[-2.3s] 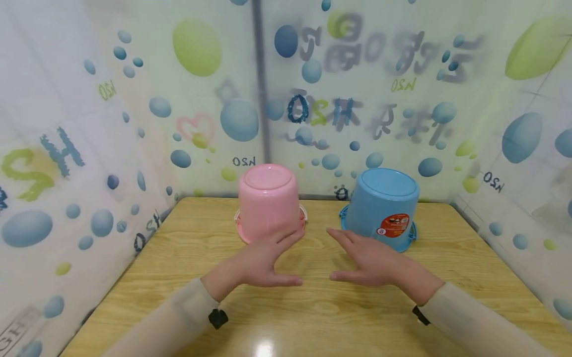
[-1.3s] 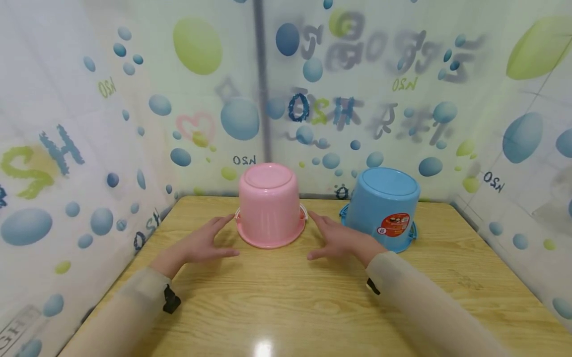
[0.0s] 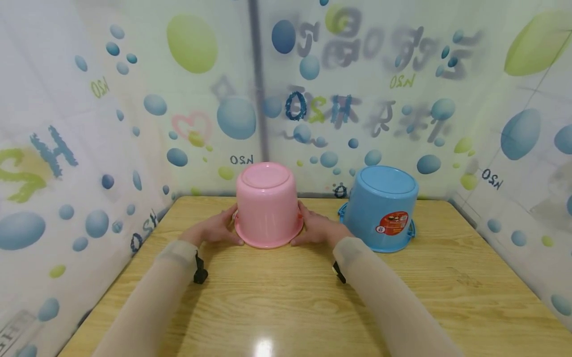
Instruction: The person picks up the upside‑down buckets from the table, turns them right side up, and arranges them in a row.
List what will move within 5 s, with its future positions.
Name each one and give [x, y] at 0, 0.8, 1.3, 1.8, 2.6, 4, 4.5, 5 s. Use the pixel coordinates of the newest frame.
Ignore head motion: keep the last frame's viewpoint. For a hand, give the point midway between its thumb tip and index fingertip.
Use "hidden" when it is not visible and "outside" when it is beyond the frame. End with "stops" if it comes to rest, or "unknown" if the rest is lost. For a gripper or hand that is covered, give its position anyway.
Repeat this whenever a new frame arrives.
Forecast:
pink plastic bucket: [267, 204] [267, 200] [267, 197] [269, 192] [274, 177] [277, 189] [277, 191] [277, 194]
left hand: [239, 220] [237, 216] [234, 213] [234, 209] [235, 203] [236, 195] stops
right hand: [289, 220] [288, 214] [291, 212] [295, 207] [304, 194] [309, 192] stops

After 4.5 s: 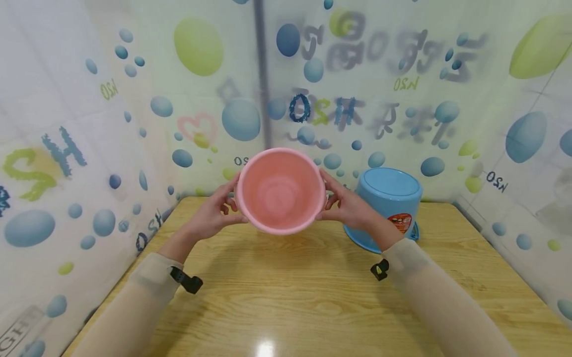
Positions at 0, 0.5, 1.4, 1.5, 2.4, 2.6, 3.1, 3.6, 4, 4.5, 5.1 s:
left hand: [240, 195] [240, 193] [240, 187] [241, 186] [240, 181] [239, 179] [238, 177] [235, 176] [229, 173] [246, 181] [297, 227]
right hand: [311, 191] [313, 189] [312, 179] [312, 178] [307, 176] [305, 173] [304, 172] [305, 170] [312, 169] [322, 195] [345, 224]

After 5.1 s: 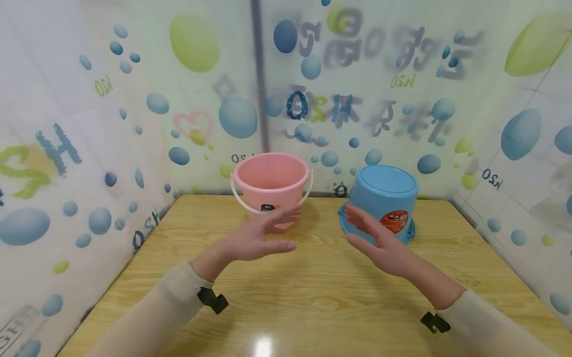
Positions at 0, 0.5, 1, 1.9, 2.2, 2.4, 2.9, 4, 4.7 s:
blue plastic bucket: [381, 206] [381, 206] [381, 206] [381, 206] [380, 207] [380, 207] [380, 207] [381, 195] [380, 186]
left hand: [295, 225] [321, 240] [335, 240] [342, 218] [344, 219] [345, 219] [345, 219] [344, 209] [341, 199]
right hand: [343, 221] [369, 229] [404, 233] [406, 234] [402, 233] [401, 232] [400, 231] [405, 217] [406, 209]

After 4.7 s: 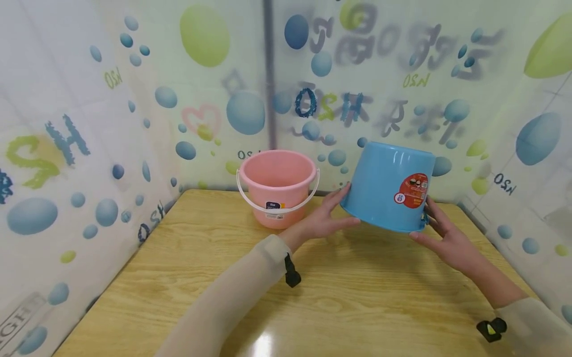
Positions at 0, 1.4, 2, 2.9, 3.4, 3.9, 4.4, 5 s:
blue plastic bucket: [390, 188] [387, 197] [380, 196] [389, 201] [391, 202] [387, 207] [384, 207] [385, 201]
left hand: [348, 199] [342, 198] [338, 194] [343, 193] [348, 185] [348, 184] [349, 182] [350, 177]
right hand: [415, 212] [420, 206] [416, 210] [425, 205] [430, 198] [425, 194] [422, 190] [423, 186]

